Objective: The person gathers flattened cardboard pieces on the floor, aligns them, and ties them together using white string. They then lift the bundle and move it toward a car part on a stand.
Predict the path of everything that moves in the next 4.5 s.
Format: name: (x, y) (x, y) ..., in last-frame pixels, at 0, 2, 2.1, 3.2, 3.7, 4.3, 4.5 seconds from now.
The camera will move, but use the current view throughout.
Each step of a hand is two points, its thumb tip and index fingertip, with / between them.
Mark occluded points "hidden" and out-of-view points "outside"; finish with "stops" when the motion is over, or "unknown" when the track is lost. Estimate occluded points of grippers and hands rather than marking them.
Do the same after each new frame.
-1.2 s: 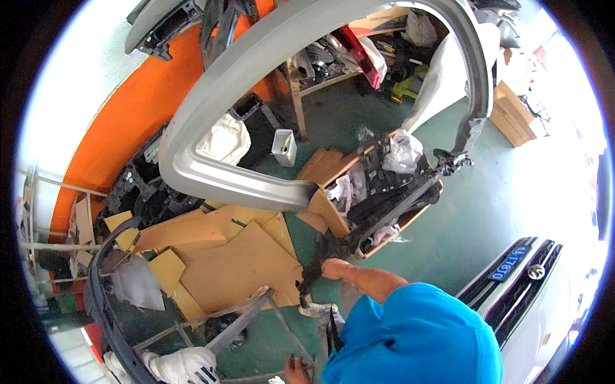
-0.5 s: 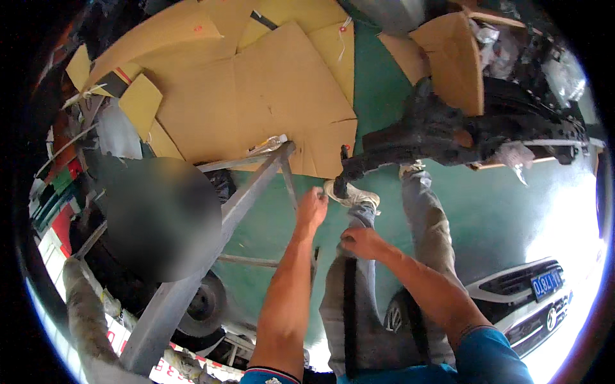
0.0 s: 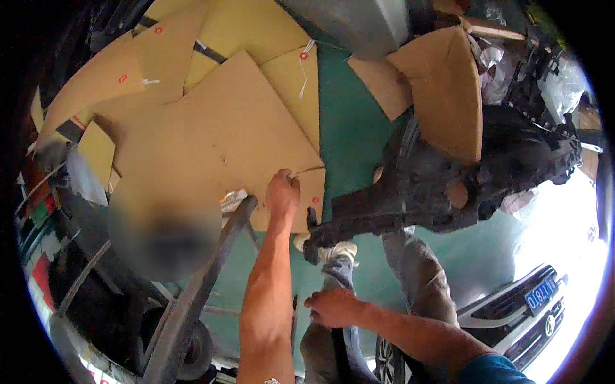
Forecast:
flattened cardboard box: (216, 120) (216, 120) (216, 120) (167, 118) (138, 150) (106, 179) (116, 151)
left hand: (295, 178)/(288, 172) (255, 136)/(254, 140) (245, 135)/(243, 140) (115, 213)/(120, 208) (120, 306)/(124, 298) (107, 333)/(113, 322) (69, 277)/(78, 265)
right hand: (314, 315)/(313, 305) (311, 281)/(308, 268) (309, 281)/(307, 269) (305, 270)/(304, 258) (309, 265)/(305, 247) (156, 163)/(140, 144) (165, 227)/(159, 222)

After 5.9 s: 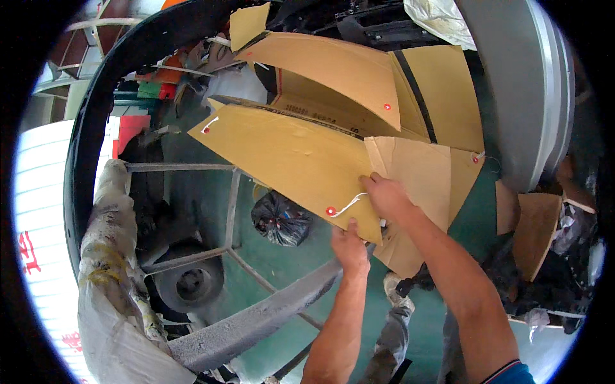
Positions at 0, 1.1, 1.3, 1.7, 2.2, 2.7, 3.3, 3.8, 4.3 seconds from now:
flattened cardboard box: (341, 139) (352, 140) (350, 138) (350, 141) (347, 143) (354, 140) (357, 139) (366, 142) (366, 142)
white string: (350, 204) (359, 212) (355, 206) (342, 192) (303, 212) (365, 204) (443, 217) (482, 239) (432, 286)
left hand: (352, 218)/(352, 213) (353, 215)/(354, 211) (355, 215)/(356, 211) (362, 222)/(361, 218) (367, 221)/(364, 218) (357, 215)/(357, 211) (360, 199)/(355, 194) (417, 214)/(407, 204) (427, 295)/(431, 291)
right hand: (376, 196)/(367, 180) (385, 215)/(382, 210) (374, 206)/(371, 207) (340, 170)/(339, 172) (299, 211)/(299, 212) (398, 201)/(398, 196) (448, 215)/(441, 212) (482, 261)/(483, 256) (434, 326)/(434, 323)

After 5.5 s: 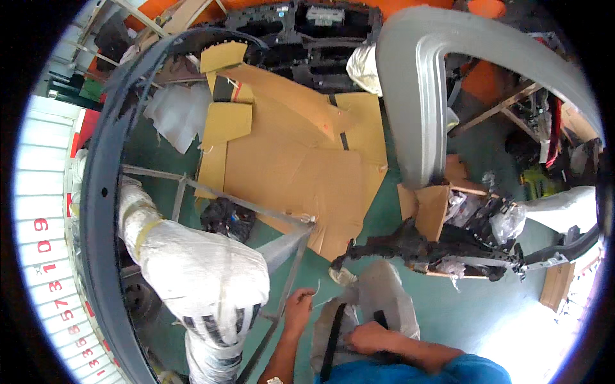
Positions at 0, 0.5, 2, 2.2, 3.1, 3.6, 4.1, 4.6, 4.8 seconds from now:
flattened cardboard box: (293, 154) (293, 154) (293, 154) (293, 154) (264, 143) (234, 129) (220, 131) (225, 140) (225, 140)
white string: (311, 294) (318, 289) (241, 231) (240, 231) (215, 211) (227, 186) (231, 169) (255, 185) (258, 186)
white string: (224, 144) (224, 144) (224, 144) (224, 144) (224, 144) (224, 144) (224, 144) (200, 151) (200, 152)
black plastic bag: (228, 219) (228, 219) (226, 227) (228, 227) (226, 240) stops
left hand: (310, 298)/(314, 293) (325, 301)/(325, 295) (230, 227)/(225, 230) (230, 229)/(227, 233) (209, 208)/(209, 210) (233, 165)/(233, 166) (232, 165)/(234, 167) (261, 172)/(263, 174) (262, 173)/(264, 174)
right hand: (356, 349)/(352, 341) (338, 258)/(336, 254) (243, 165)/(247, 164) (225, 171)/(226, 169) (230, 143)/(224, 141) (210, 116)/(201, 113) (196, 110)/(192, 111) (214, 143)/(213, 142) (213, 145)/(213, 145)

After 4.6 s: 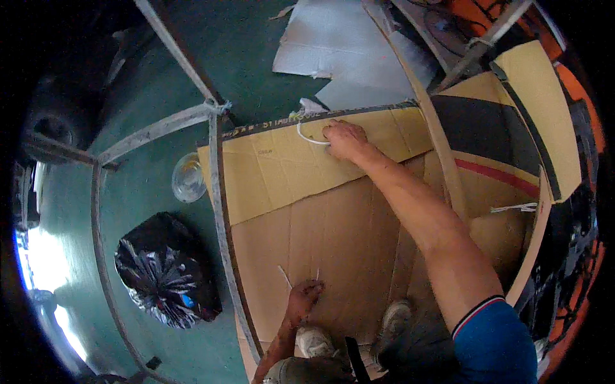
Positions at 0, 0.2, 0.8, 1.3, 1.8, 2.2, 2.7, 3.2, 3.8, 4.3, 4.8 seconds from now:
white string: (291, 284) (293, 289) (292, 288) (292, 287) (292, 287) (292, 287) (292, 288) (293, 287) (312, 269) (278, 271) (287, 252)
white string: (307, 138) (307, 139) (346, 153) (346, 176) (348, 174) (350, 171) (345, 159) (359, 154) (324, 233) (288, 263) (263, 252)
left hand: (322, 288)/(321, 287) (321, 288)/(321, 288) (322, 287)/(323, 285) (321, 286)/(321, 285) (322, 286)/(322, 285) (321, 287)/(322, 286) (321, 287)/(321, 286) (322, 288)/(323, 286) (311, 256)/(320, 251) (252, 261)/(260, 255) (271, 249)/(275, 258)
right hand: (335, 143)/(335, 137) (329, 142)/(328, 138) (357, 157)/(352, 154) (354, 156)/(350, 150) (348, 151)/(351, 152) (353, 154)/(353, 154) (335, 129)/(337, 128) (362, 146)/(361, 145) (319, 230)/(318, 222) (325, 277)/(325, 271) (447, 259)/(442, 251)

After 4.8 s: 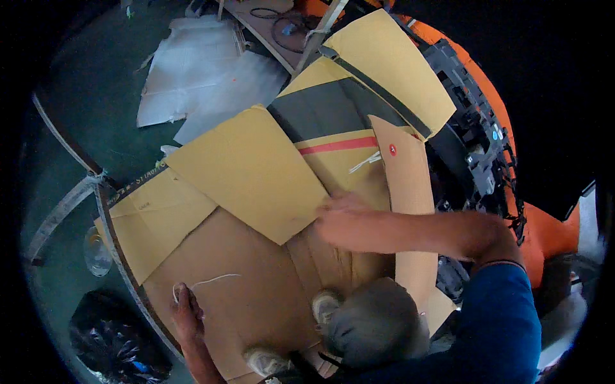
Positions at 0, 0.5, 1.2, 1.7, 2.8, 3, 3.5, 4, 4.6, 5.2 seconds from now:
flattened cardboard box: (303, 206) (355, 182) (349, 129) (347, 125) (339, 136) (338, 137) (349, 140) (372, 140) (410, 183) (411, 171)
white string: (197, 283) (237, 255) (338, 193) (354, 175) (366, 183) (401, 186) (367, 209) (378, 200) (390, 192) (390, 211)
white string: (179, 291) (234, 252) (333, 200) (347, 178) (358, 184) (402, 189) (355, 205) (365, 199) (387, 192) (375, 209)
white string: (365, 162) (365, 162) (416, 150) (420, 142) (424, 150) (420, 151) (421, 177) (439, 183) (451, 167) (447, 170)
left hand: (182, 285)/(189, 293) (239, 224)/(232, 235) (397, 172)/(393, 172) (419, 153)/(416, 153) (421, 150)/(420, 162) (421, 165)/(423, 184) (424, 193)/(417, 206) (442, 206)/(430, 213) (423, 184)/(404, 204) (459, 209)/(447, 213)
right hand: (337, 234)/(329, 228) (433, 189)/(436, 147) (446, 188)/(445, 150) (445, 189)/(444, 152) (445, 197)/(443, 160) (440, 196)/(438, 159) (450, 192)/(443, 165) (456, 192)/(451, 172) (457, 186)/(456, 169) (454, 186)/(452, 168)

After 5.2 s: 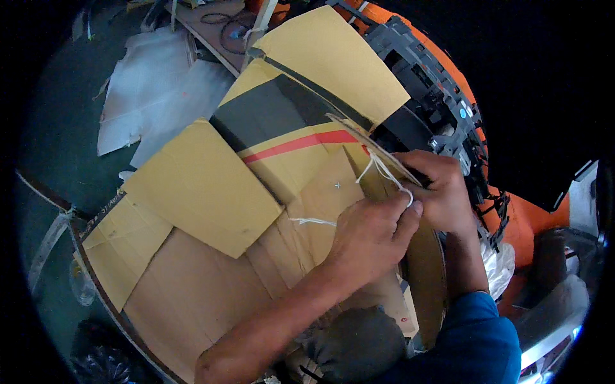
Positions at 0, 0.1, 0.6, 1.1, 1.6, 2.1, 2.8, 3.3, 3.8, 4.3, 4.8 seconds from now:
flattened cardboard box: (277, 197) (274, 195) (274, 210) (277, 198) (273, 193) (275, 186) (272, 186) (274, 189) (270, 188) (270, 173) (260, 196)
white string: (322, 222) (317, 223) (246, 150) (350, 256) (264, 223) (345, 153) (345, 157) (352, 179) (295, 212) (287, 154) (281, 152)
white string: (307, 220) (310, 218) (239, 146) (338, 268) (250, 226) (345, 153) (345, 157) (352, 179) (287, 213) (287, 154) (281, 152)
white string: (380, 168) (381, 177) (361, 146) (380, 167) (374, 155) (372, 148) (362, 167) (363, 158) (359, 154) (337, 168) (338, 184)
left hand: (408, 210)/(395, 215) (392, 212)/(383, 217) (328, 140)/(320, 152) (362, 219)/(355, 217) (345, 169)/(342, 165) (367, 155)/(367, 155) (360, 160)/(364, 164) (364, 182)/(365, 183) (346, 145)/(356, 154) (309, 148)/(315, 165) (299, 142)/(301, 153)
right hand: (400, 182)/(397, 160) (405, 185)/(399, 161) (415, 181)/(405, 161) (421, 168)/(416, 153) (410, 170)/(408, 154) (401, 173)/(400, 154) (392, 169)/(389, 152) (397, 163)/(396, 149) (386, 168)/(385, 151) (375, 192)/(371, 174) (388, 187)/(381, 170)

